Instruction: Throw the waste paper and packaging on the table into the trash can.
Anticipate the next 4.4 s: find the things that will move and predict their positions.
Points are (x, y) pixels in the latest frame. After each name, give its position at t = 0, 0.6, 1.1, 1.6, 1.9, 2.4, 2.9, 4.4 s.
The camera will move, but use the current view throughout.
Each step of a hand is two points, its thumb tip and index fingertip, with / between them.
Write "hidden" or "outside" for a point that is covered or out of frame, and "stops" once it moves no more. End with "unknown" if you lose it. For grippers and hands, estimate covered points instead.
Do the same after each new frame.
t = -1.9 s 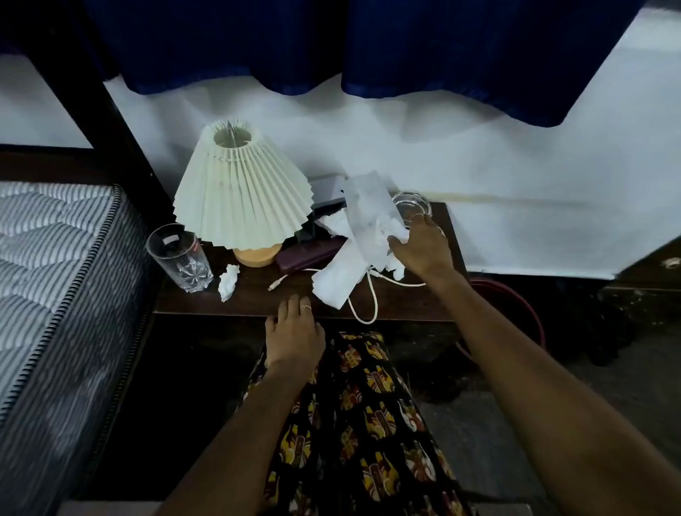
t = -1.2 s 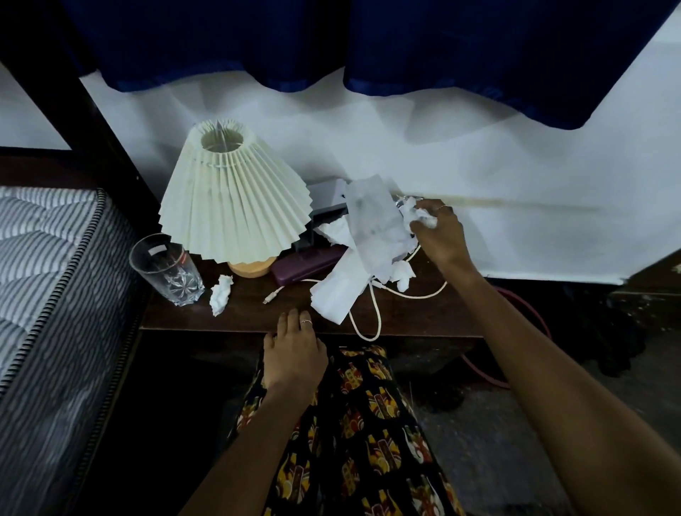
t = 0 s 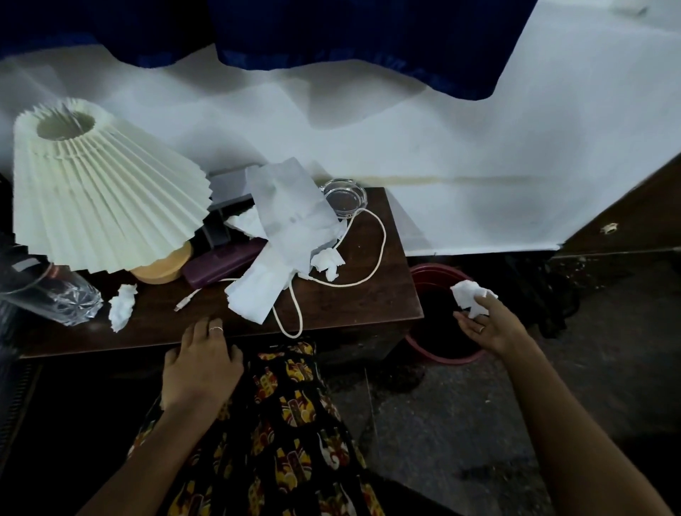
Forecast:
translucent plastic wrapper: (294, 209) (294, 209) (294, 209) (288, 180) (289, 166) (404, 189) (462, 277) hidden
right hand: (474, 296)/(477, 293) (445, 263)/(435, 263) (276, 245)/(294, 226) (280, 227)/(291, 187) (316, 191)/(308, 161) (439, 195)/(439, 176) (494, 279)/(498, 265) (328, 279)/(319, 275)

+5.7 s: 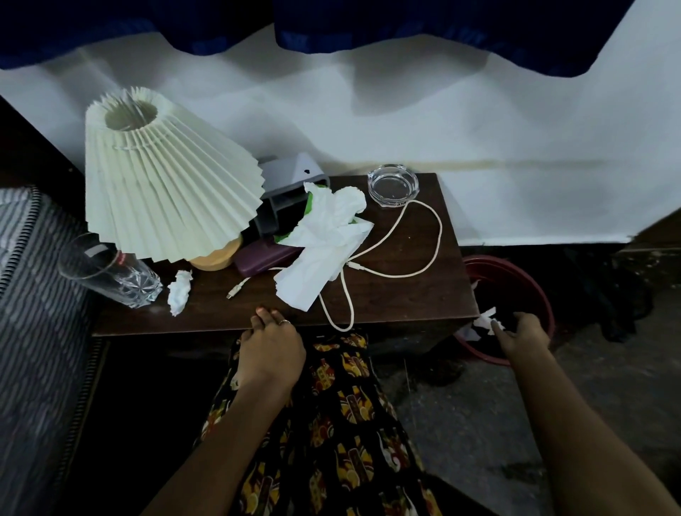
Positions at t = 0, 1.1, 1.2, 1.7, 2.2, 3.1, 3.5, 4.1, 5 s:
white and green wrapper: (328, 213) (328, 213) (337, 204) (426, 183) (515, 296) hidden hidden hidden (489, 343)
elongated crumpled tissue: (179, 291) (179, 291) (179, 291) (179, 291) (179, 291) (179, 291) (179, 291) (181, 304) (529, 270)
left hand: (286, 330)/(269, 309) (287, 334)/(271, 307) (286, 336)/(270, 306) (283, 338)/(269, 307) (290, 337)/(272, 308) (267, 351)/(263, 317) (226, 362)/(222, 327) (217, 351)/(216, 322) (270, 352)/(256, 314)
right hand: (511, 312)/(515, 318) (323, 248)/(301, 214) (329, 238)/(311, 214) (455, 194)/(462, 194) (552, 305)/(550, 295) (303, 259)/(290, 257) (195, 312)/(173, 309) (191, 300)/(179, 306) (526, 269)/(525, 262)

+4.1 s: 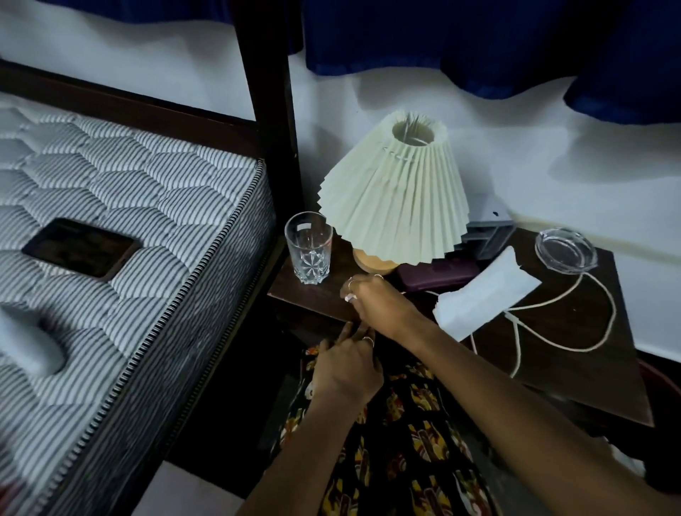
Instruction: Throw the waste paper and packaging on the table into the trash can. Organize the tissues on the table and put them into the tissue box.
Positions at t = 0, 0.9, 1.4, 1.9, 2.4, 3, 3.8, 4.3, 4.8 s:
elongated crumpled tissue: (349, 295) outside hidden hidden hidden hidden hidden hidden hidden
grey plastic tissue holder: (487, 228) (487, 228) (487, 228) (487, 228) (487, 228) (483, 229) (487, 206) (487, 213) (487, 219)
left hand: (376, 351)/(373, 323) (425, 372)/(413, 330) (433, 365)/(426, 321) (439, 369)/(430, 333) (430, 372)/(420, 338) (438, 359)/(427, 320) (449, 354)/(434, 320) (447, 350)/(434, 317) (447, 349)/(432, 318)
right hand: (358, 295)/(344, 296) outside unknown

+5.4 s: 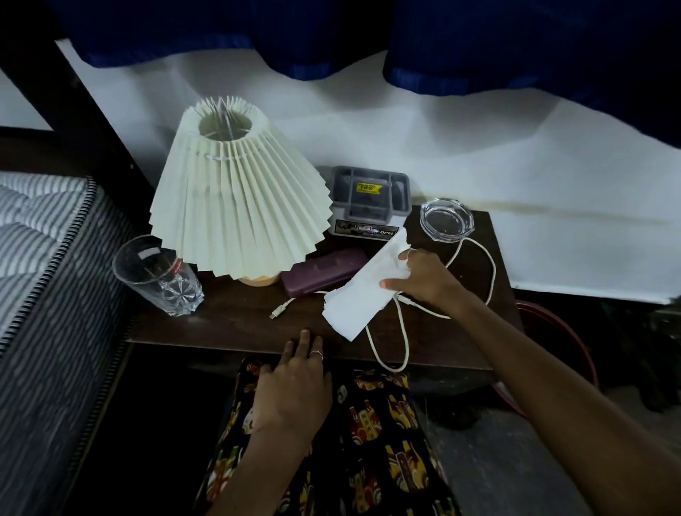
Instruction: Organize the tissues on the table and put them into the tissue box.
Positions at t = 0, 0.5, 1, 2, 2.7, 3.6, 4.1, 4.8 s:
folded white tissue: (367, 287) (370, 293) (365, 306) (442, 470) (463, 184) (410, 168) stops
left hand: (332, 364)/(320, 327) (323, 366)/(312, 330) (305, 331)/(311, 340) (363, 438)/(381, 440) (345, 327)/(342, 310) (365, 329)/(347, 321) (365, 336)/(346, 327) (360, 332)/(342, 324)
right hand: (382, 285)/(401, 259) (387, 276)/(396, 253) (409, 275)/(414, 248) (471, 382)/(417, 377) (451, 189)/(452, 188) (402, 174)/(415, 181) (422, 261)/(428, 250) (398, 256)/(400, 250)

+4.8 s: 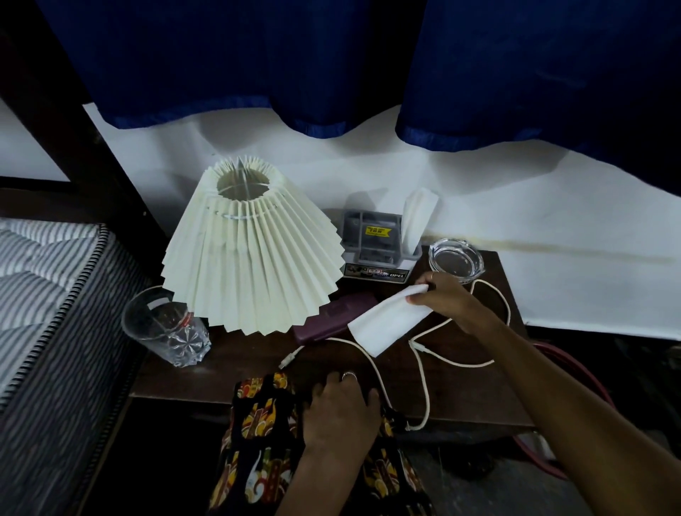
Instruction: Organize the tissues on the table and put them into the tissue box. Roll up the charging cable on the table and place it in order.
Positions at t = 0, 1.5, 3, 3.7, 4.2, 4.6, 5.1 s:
folded white tissue: (389, 320) (404, 381) (357, 218) stops
white charging cable: (417, 347) (417, 347) (417, 347) (427, 349) (433, 359) (470, 417) outside
left hand: (375, 385)/(355, 374) (370, 380)/(363, 361) (353, 360)/(351, 373) (332, 377)/(321, 386) (345, 382)/(332, 373) (403, 416)/(402, 386) outside
right hand: (409, 299)/(412, 294) (402, 367)/(391, 352) (384, 229)/(384, 219) (371, 359)/(375, 353) (421, 386)/(425, 381) (474, 462)/(481, 468) outside

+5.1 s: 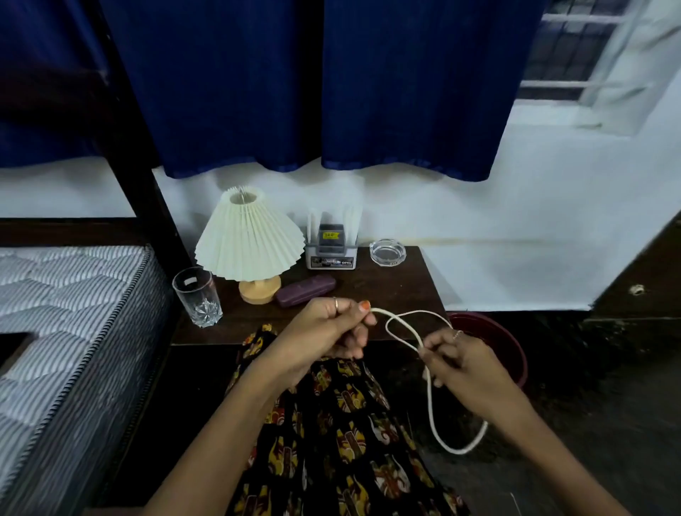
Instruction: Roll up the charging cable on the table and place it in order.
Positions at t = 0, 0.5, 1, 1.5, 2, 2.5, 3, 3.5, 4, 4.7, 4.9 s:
white charging cable: (417, 345) (402, 342) (368, 342) (330, 294) (347, 257) (339, 230) (312, 261) (351, 242) (359, 261) (340, 259) (332, 269)
left hand: (369, 303)/(379, 324) (353, 236)/(370, 206) (308, 196)/(310, 167) (344, 242)/(345, 209) (335, 267)/(366, 258) (316, 227)/(340, 211) (316, 233)/(321, 209) (333, 262)/(364, 267) (347, 257)/(381, 258) (346, 227)/(358, 212) (348, 238)/(358, 221)
right hand: (420, 353)/(421, 357) (382, 312)/(371, 337) (379, 372)/(362, 385) (342, 337)/(318, 326) (366, 181)/(354, 205) (361, 264)/(349, 292) (365, 348)/(326, 306) (368, 240)/(354, 231) (380, 256)/(357, 255) (366, 359)/(342, 329) (376, 333)/(341, 295)

